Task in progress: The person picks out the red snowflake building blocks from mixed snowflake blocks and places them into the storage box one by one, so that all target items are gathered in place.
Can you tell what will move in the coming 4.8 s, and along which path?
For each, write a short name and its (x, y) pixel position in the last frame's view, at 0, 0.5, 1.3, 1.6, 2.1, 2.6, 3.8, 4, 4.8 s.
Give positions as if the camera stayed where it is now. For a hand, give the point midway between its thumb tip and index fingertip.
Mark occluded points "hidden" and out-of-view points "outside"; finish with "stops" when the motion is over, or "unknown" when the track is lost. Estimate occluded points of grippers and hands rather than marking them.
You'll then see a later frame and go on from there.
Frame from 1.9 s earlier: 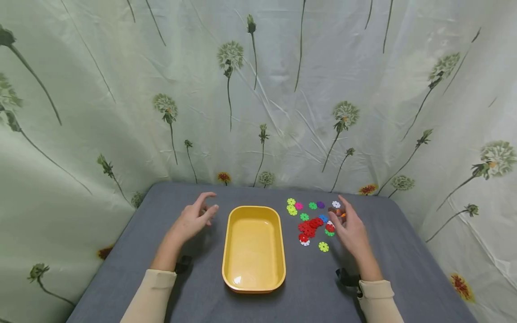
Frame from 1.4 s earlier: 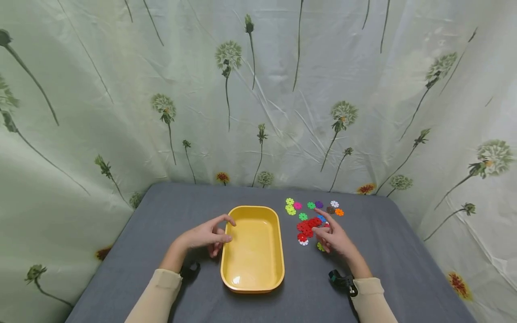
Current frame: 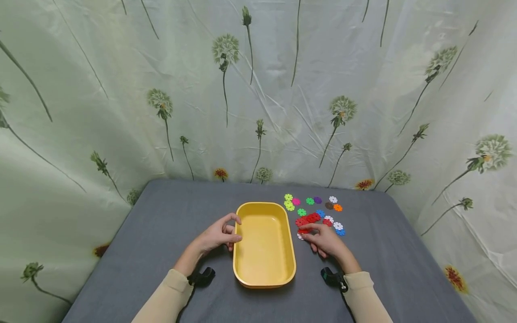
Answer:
yellow storage box: (264, 244) (266, 245) (274, 245) stops
red snowflake block: (303, 231) (304, 230) (293, 209) (273, 206) (260, 217) (259, 224) stops
left hand: (238, 233) (241, 232) (248, 230) stops
right hand: (298, 235) (302, 233) (289, 213) (269, 210) (256, 221) (256, 227) (259, 221) (259, 214) (326, 202)

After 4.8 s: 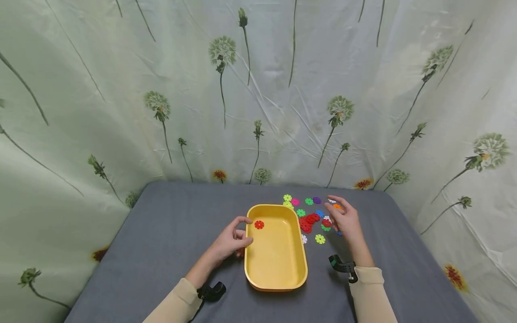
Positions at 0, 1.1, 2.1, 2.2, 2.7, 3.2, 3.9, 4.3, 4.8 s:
red snowflake block: (326, 223) (326, 223) (325, 219) (323, 216) (305, 207) (277, 207) (268, 221) (269, 224) (271, 224)
right hand: (324, 202) (324, 225) (322, 223) (320, 220) (301, 212) (273, 212) (264, 226) (267, 232) (268, 229)

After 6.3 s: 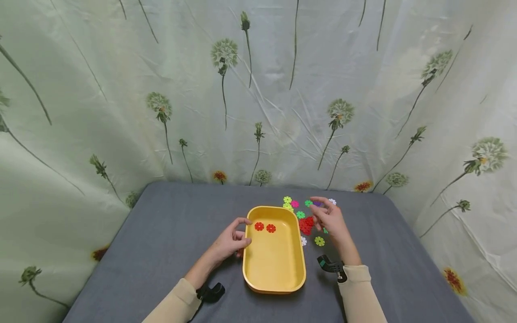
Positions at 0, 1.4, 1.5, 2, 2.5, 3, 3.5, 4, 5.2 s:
red snowflake block: hidden (313, 219) (313, 219) (314, 221) (313, 214) (290, 213) (269, 219) (261, 229) (256, 235)
right hand: (307, 204) (309, 220) (310, 220) (313, 221) (309, 214) (285, 211) (264, 218) (256, 229) (257, 227)

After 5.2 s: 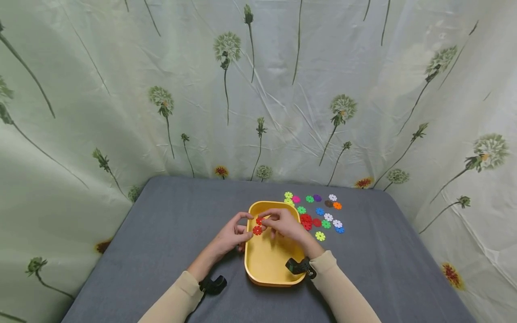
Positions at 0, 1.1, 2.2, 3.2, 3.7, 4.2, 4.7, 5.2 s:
red snowflake block: (307, 218) (307, 218) (308, 213) (273, 216) (268, 223) (269, 230) stops
right hand: (259, 222) (306, 212) (306, 211) (272, 217) (265, 227) (265, 234) (265, 236) (264, 224)

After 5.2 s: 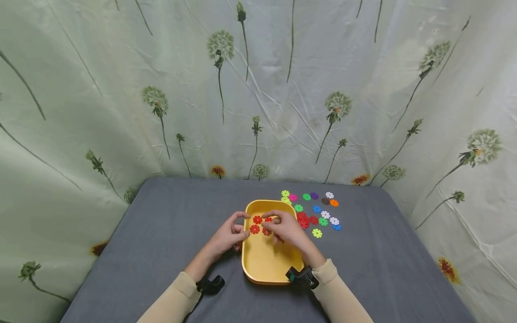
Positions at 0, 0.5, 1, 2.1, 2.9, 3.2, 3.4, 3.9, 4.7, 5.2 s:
red snowflake block: (304, 224) (304, 224) (304, 224) (303, 223) (300, 207) (288, 207) (276, 211) (257, 226) (255, 237) (255, 239)
right hand: (260, 223) (290, 204) (304, 209) (302, 226) (300, 210) (288, 210) (275, 214) (255, 231) (255, 240) (255, 241)

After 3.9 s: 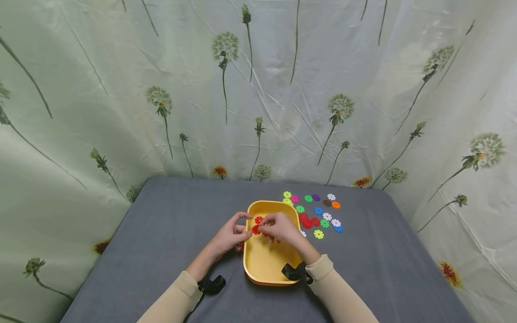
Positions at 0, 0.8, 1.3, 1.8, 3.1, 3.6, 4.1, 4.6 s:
red snowflake block: (259, 227) (257, 238) stops
red snowflake block: (315, 222) (315, 222) (315, 222) (315, 222) (315, 222) (313, 222) (311, 219) (295, 210)
right hand: (257, 232) (257, 240) (257, 241) (266, 218) (306, 223) (306, 224) (308, 220) (292, 214)

